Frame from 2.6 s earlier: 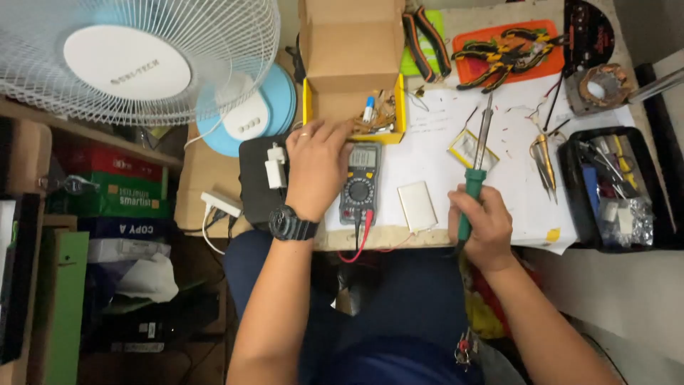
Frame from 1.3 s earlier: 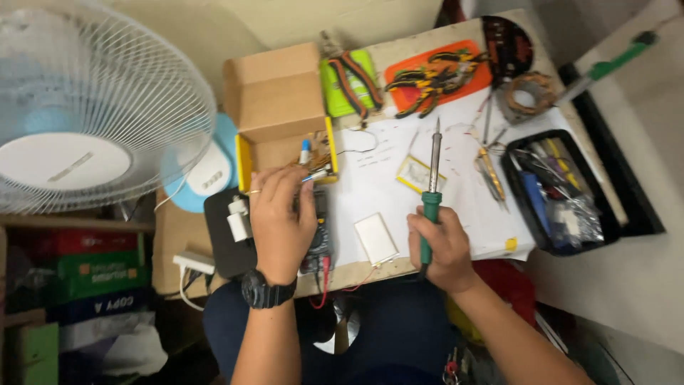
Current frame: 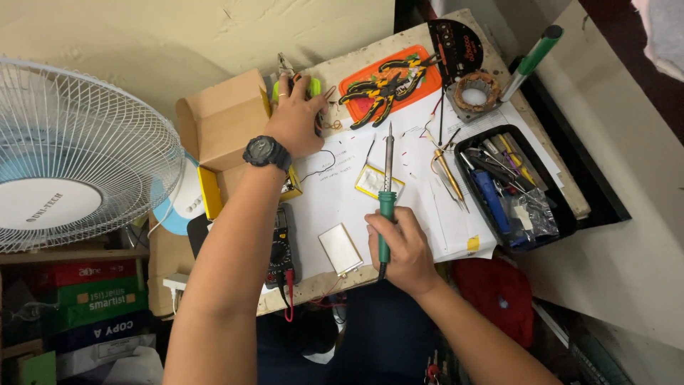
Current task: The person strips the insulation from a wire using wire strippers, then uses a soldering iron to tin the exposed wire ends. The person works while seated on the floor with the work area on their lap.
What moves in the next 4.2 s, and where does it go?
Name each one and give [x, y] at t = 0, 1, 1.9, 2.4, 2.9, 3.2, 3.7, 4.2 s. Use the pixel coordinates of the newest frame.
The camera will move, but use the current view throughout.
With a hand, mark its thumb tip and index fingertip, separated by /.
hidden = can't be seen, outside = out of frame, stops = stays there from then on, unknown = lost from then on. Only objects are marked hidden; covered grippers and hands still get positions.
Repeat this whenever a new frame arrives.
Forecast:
green-handled soldering iron: [387, 200] [406, 204] [403, 203] [399, 203] [369, 199] [339, 217] [323, 231] [378, 190]
white and red wire bundle with connector: hidden [426, 110] [350, 100] [329, 179] [306, 239] [304, 246] [294, 256] [279, 249]
left hand: [318, 137]/[323, 115] [422, 136]/[415, 142] [347, 106]/[350, 101] [331, 181]/[336, 172] [300, 223]/[309, 218] [301, 236]/[311, 230] [306, 248]/[304, 255] [285, 249]/[285, 257]
right hand: [373, 225]/[364, 217] [381, 225]/[379, 215] [381, 226]/[376, 217] [378, 226]/[375, 218] [340, 245]/[353, 223] [325, 250]/[332, 244] [307, 256]/[304, 258] [373, 213]/[363, 219]

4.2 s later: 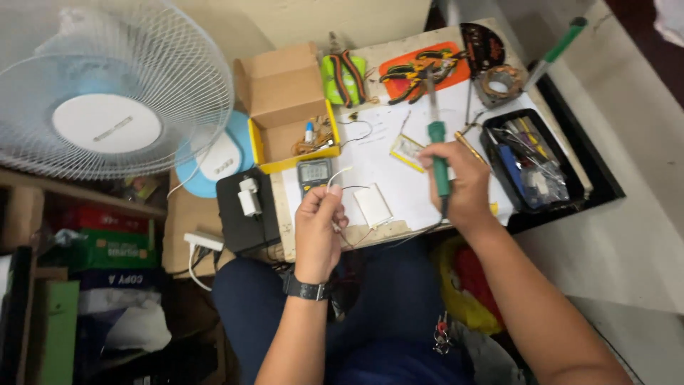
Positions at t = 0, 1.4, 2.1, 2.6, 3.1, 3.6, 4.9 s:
green-handled soldering iron: [436, 133] [393, 155] [413, 140] [429, 129] [404, 145] [386, 153] [530, 51]
white and red wire bundle with connector: [332, 188] [325, 209] [332, 202] [319, 153] [381, 175] [334, 185] [435, 243]
left hand: [338, 189]/[337, 197] [330, 197]/[327, 197] [316, 186]/[314, 181] [327, 142]/[313, 133] [379, 178]/[382, 172] [298, 182]/[304, 178] [411, 228]/[413, 227]
right hand: [427, 155]/[421, 157] [384, 178]/[387, 187] [398, 165]/[399, 173] [413, 154]/[412, 158] [393, 172]/[390, 176] [386, 180]/[372, 174] [520, 57]/[541, 71]

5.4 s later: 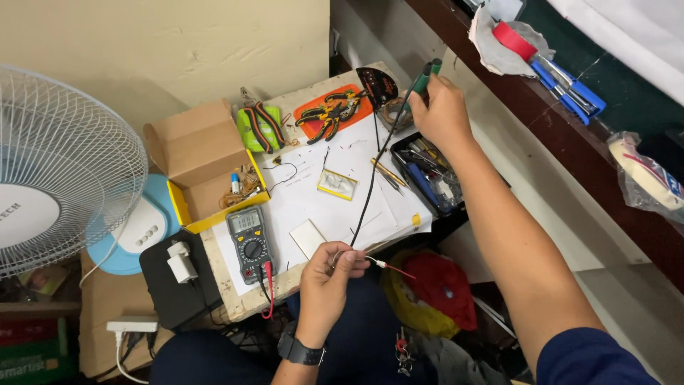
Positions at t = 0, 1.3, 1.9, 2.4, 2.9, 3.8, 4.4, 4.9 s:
green-handled soldering iron: [418, 86] [397, 106] stops
white and red wire bundle with connector: [376, 262] [363, 254] [287, 235] [275, 228] [260, 237] [290, 224] [296, 220] [309, 239]
small yellow and black wire cutters: [315, 114] [315, 114] [313, 112] [320, 116] [310, 123] [325, 246] [324, 240] [338, 230]
left hand: [350, 253]/[351, 252] [336, 247]/[338, 246] [272, 248]/[270, 247] [257, 247]/[252, 249] [249, 256]/[240, 257] [285, 233]/[274, 233] [285, 231]/[283, 225] [309, 238]/[309, 236]
right hand: [412, 92]/[424, 99] [404, 142]/[406, 139] [298, 127]/[302, 116] [324, 136]/[328, 129] [317, 135]/[307, 112] [321, 260]/[302, 236] [317, 257]/[311, 236] [325, 238]/[322, 227]

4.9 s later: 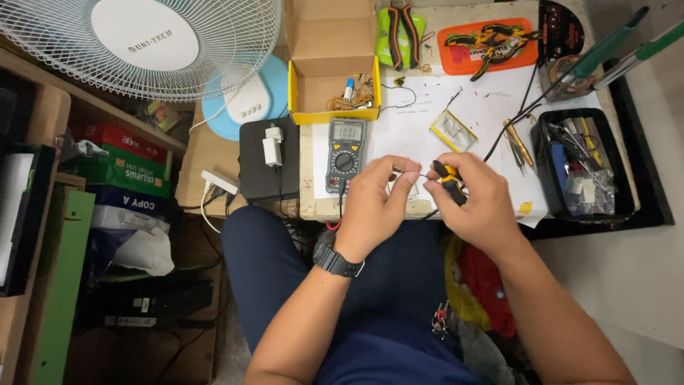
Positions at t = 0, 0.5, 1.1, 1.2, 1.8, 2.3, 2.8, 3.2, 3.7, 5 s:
white and red wire bundle with connector: [415, 175] [408, 204] [412, 193] [413, 191] [424, 194] [414, 192] stops
small yellow and black wire cutters: [449, 179] [449, 176] [444, 177] [446, 176] [433, 186] [437, 179] [458, 176] [443, 186] stops
left hand: [416, 174]/[417, 171] [425, 185]/[424, 172] [407, 190]/[408, 194] [407, 188]/[409, 192] [414, 188]/[420, 179] [409, 184]/[409, 181] [412, 185]/[414, 180] [415, 186]/[417, 180] [418, 189]/[419, 182] [421, 193]/[420, 183]
right hand: [431, 181]/[435, 168] [427, 188]/[430, 169] [428, 190]/[427, 176] [425, 189]/[426, 175] [421, 192]/[414, 180] [422, 185]/[418, 169] [448, 172]/[453, 150] [438, 182]/[435, 166] [445, 185]/[435, 167] [441, 185]/[436, 176]

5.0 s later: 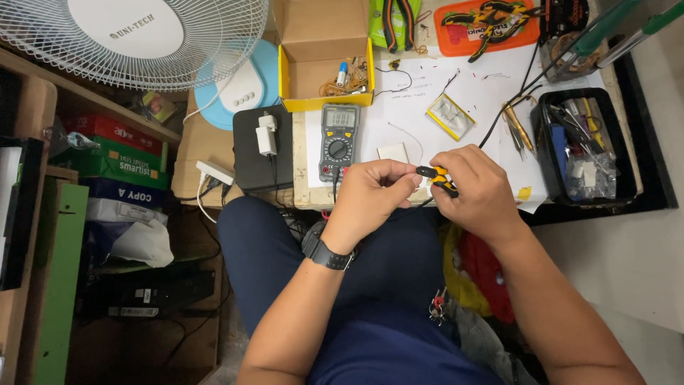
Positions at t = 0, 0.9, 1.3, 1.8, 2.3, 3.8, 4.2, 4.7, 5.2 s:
white and red wire bundle with connector: [413, 182] [405, 167] [381, 172] [367, 178] [382, 161] [388, 142] [388, 142] [388, 145] [388, 148]
small yellow and black wire cutters: [439, 178] [486, 123] [426, 85] [423, 133] [419, 154] [389, 169] [390, 168] [392, 169] [394, 172]
left hand: [415, 180]/[415, 170] [402, 172]/[403, 163] [379, 175]/[383, 167] [368, 168]/[368, 160] [393, 160]/[388, 152] [368, 155]/[374, 150] [369, 156]/[373, 155] [371, 158]/[375, 159] [372, 160]/[377, 160]
right hand: [436, 173]/[431, 162] [478, 117]/[486, 112] [432, 104]/[435, 91] [414, 144]/[410, 119] [401, 165]/[402, 136] [380, 177]/[378, 158] [380, 175]/[376, 159] [382, 175]/[380, 164] [386, 178]/[381, 169]

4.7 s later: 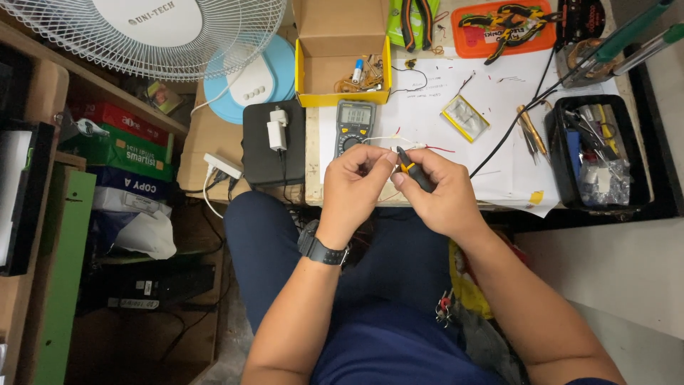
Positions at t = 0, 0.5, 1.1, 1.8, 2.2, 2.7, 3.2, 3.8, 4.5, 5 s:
white and red wire bundle with connector: [409, 143] [409, 146] [437, 78] [458, 89] [469, 95] stops
small yellow and black wire cutters: [410, 168] [411, 171] [449, 79] [436, 73] [440, 79] stops
short thin black wire piece: hidden hidden hidden [372, 171] [372, 177] [366, 181] [366, 182] [366, 185] [398, 189] [405, 184]
left hand: [390, 156]/[394, 156] [392, 158]/[397, 158] [431, 70]/[432, 75] [373, 174]/[377, 165] [371, 181]/[374, 182] [362, 178]/[367, 181] [358, 178]/[364, 182] [353, 174]/[361, 175] [396, 193]/[399, 192] [402, 191]/[402, 190]
right hand: [399, 173]/[397, 162] [402, 177]/[398, 168] [441, 87]/[438, 83] [426, 78]/[442, 61] [419, 151]/[398, 148] [427, 170]/[396, 164] [423, 166]/[400, 155] [417, 176]/[408, 166] [408, 186]/[406, 184] [657, 56]/outside

